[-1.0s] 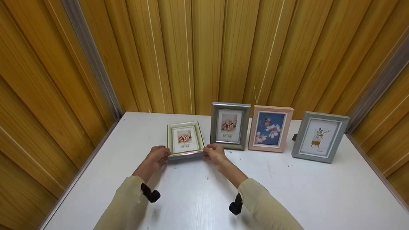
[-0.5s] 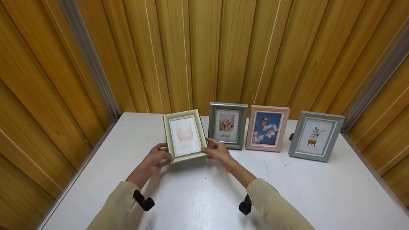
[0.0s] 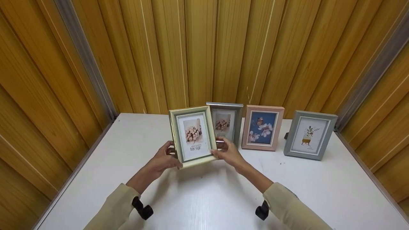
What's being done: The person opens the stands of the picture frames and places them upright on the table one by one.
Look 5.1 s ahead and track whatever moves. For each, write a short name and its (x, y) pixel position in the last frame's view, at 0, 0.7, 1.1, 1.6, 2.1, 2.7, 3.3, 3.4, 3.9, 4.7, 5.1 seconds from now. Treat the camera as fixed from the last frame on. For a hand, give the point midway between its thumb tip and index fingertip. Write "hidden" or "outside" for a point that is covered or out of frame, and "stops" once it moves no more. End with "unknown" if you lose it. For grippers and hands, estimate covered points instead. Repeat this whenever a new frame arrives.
gold picture frame with light blue sides: (193, 136) (230, 139) (242, 141) (248, 141) (247, 141) (248, 141) (243, 140) (241, 140) (230, 145) (192, 138) (181, 130)
left hand: (184, 158) (229, 158) (245, 162) (249, 163) (247, 162) (231, 157) (230, 149) (231, 147) (220, 152) (176, 142) (168, 134)
right hand: (216, 147) (245, 147) (247, 153) (245, 160) (244, 160) (245, 161) (252, 156) (253, 155) (251, 153) (215, 150) (203, 142)

